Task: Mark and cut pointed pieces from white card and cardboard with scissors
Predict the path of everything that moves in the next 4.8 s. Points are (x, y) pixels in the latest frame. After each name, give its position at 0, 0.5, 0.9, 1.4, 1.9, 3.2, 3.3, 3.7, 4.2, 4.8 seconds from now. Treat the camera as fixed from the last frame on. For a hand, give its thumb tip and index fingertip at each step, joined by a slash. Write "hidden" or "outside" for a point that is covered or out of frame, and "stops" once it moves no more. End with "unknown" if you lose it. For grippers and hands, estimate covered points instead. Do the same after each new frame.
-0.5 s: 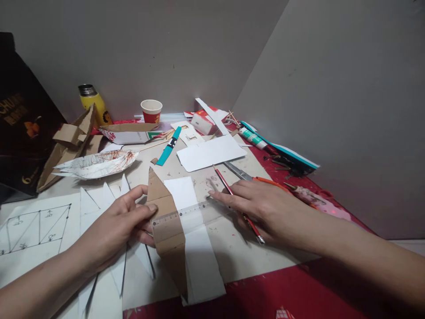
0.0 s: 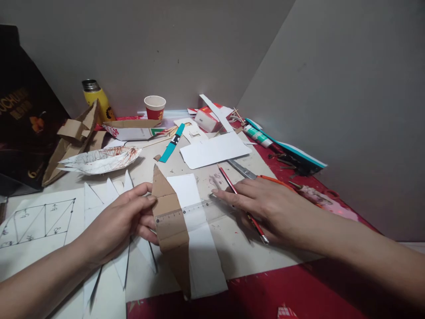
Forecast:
pointed brown cardboard piece: (171, 230) (171, 229) (168, 231) (148, 199) (81, 171) (27, 208) (36, 206) (37, 206) stops
clear plastic ruler: (195, 214) (194, 214) (192, 215) (189, 217) (155, 227) (138, 219) (139, 219) (149, 223) (164, 238) (165, 250)
red pencil: (243, 205) (241, 203) (227, 210) (229, 210) (190, 216) (164, 210) (164, 210) (180, 215) (191, 183) (176, 188)
white card with zigzag points: (116, 239) (116, 239) (116, 239) (116, 239) (116, 239) (116, 239) (116, 239) (116, 239) (132, 221) (149, 223)
left hand: (161, 199)/(162, 198) (171, 209)/(165, 192) (168, 209)/(166, 190) (145, 183)/(146, 168) (87, 153)/(89, 148) (57, 175)/(55, 179) (57, 173)/(48, 177) (99, 202)/(85, 198) (125, 188)/(116, 183) (134, 200)/(131, 189)
right hand: (243, 210)/(214, 195) (241, 210)/(214, 194) (218, 219)/(196, 206) (223, 217)/(196, 208) (185, 220)/(165, 217) (158, 214)/(143, 213) (158, 215)/(143, 213) (171, 221)/(155, 217) (170, 199)/(178, 189) (166, 203)/(167, 192)

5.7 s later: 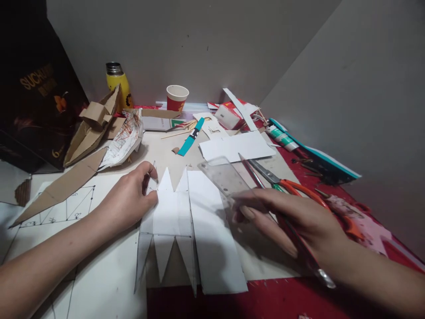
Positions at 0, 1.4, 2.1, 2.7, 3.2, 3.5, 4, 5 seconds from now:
clear plastic ruler: (231, 186) (188, 187) (187, 195) (187, 197) stops
red pencil: (282, 219) (218, 186) (218, 194) (221, 199) (224, 199) (225, 200) (224, 199) (221, 199)
white card with zigzag points: (167, 220) (168, 222) (168, 221) (170, 218) (171, 220) (172, 221) (176, 223) (180, 221)
left hand: (154, 193)/(156, 182) (157, 194)/(162, 173) (158, 194)/(162, 173) (167, 189)/(173, 174) (167, 192)/(166, 181) (167, 193)/(166, 181) (170, 192)/(165, 180) (169, 193)/(160, 179)
right hand: (243, 213)/(229, 209) (211, 188)/(191, 187) (211, 196)/(192, 191) (217, 198)/(193, 189) (222, 198)/(196, 192) stops

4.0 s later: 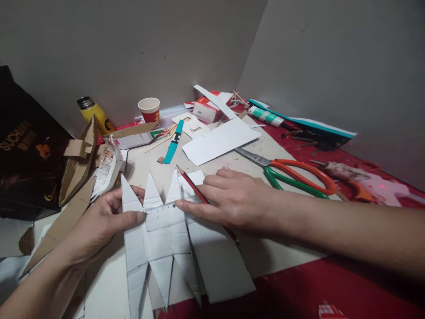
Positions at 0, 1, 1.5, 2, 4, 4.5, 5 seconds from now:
clear plastic ruler: (174, 214) (175, 212) (219, 169) (220, 201) (216, 189) (214, 198) (211, 198)
red pencil: (207, 204) (206, 204) (268, 173) (263, 200) (255, 185) (255, 197) (248, 196)
white card with zigzag points: (159, 243) (162, 239) (129, 220) (132, 218) stops
rectangular white card strip: (216, 243) (216, 243) (216, 243) (216, 243) hidden (224, 242) (221, 234)
left hand: (151, 212)/(147, 200) (152, 213)/(144, 199) (122, 190)/(116, 184) unknown
right hand: (204, 202)/(181, 204) (205, 202)/(180, 203) (245, 186)/(226, 166) (246, 206)/(225, 194) (238, 194)/(224, 185) (237, 203)/(222, 194) (236, 198)/(219, 192)

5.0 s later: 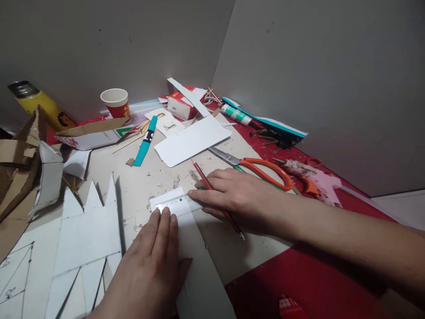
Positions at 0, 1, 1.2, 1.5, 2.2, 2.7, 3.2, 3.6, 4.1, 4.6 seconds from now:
clear plastic ruler: (183, 205) (179, 200) (179, 200) (179, 199) (178, 199) (177, 197) (174, 200) stops
red pencil: (218, 199) (214, 196) (215, 196) (214, 196) (213, 195) (226, 173) (205, 167) (202, 168) stops
right hand: (207, 202)/(191, 197) (204, 197)/(192, 199) (203, 197)/(192, 199) (202, 196)/(192, 198) (202, 197)/(188, 198) (189, 168)/(170, 178) (175, 179)/(178, 187) (175, 179)/(179, 192) stops

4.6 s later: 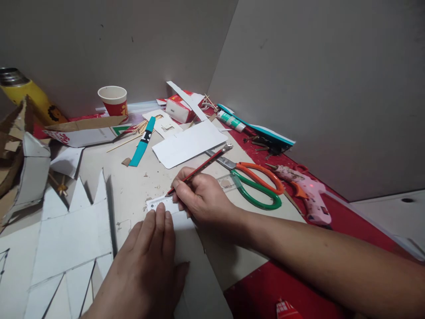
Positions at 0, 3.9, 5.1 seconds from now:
clear plastic ruler: (171, 203) hidden (192, 246)
red pencil: (199, 169) hidden (234, 254)
left hand: (175, 257)/(172, 217) (197, 306)/(186, 271) (194, 301)/(185, 270)

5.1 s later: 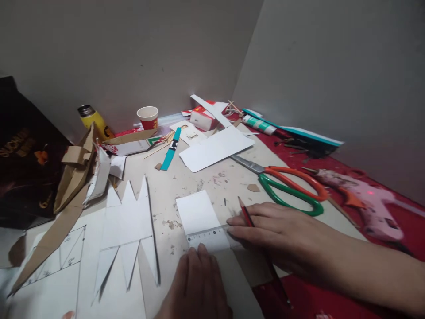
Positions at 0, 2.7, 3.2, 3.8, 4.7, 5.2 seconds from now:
clear plastic ruler: (220, 237) hidden (235, 197) (236, 196) (233, 188) (230, 182)
red pencil: (262, 248) hidden (277, 217) (263, 209) (273, 192) (250, 221)
rectangular white card strip: (211, 248) (211, 248) (211, 248) (211, 248) (204, 230) (195, 247)
left hand: (224, 287)/(214, 260) (223, 275)/(220, 246) (218, 270)/(221, 248) (227, 287)/(225, 269) (160, 220)/(158, 184) (186, 207)/(186, 216)

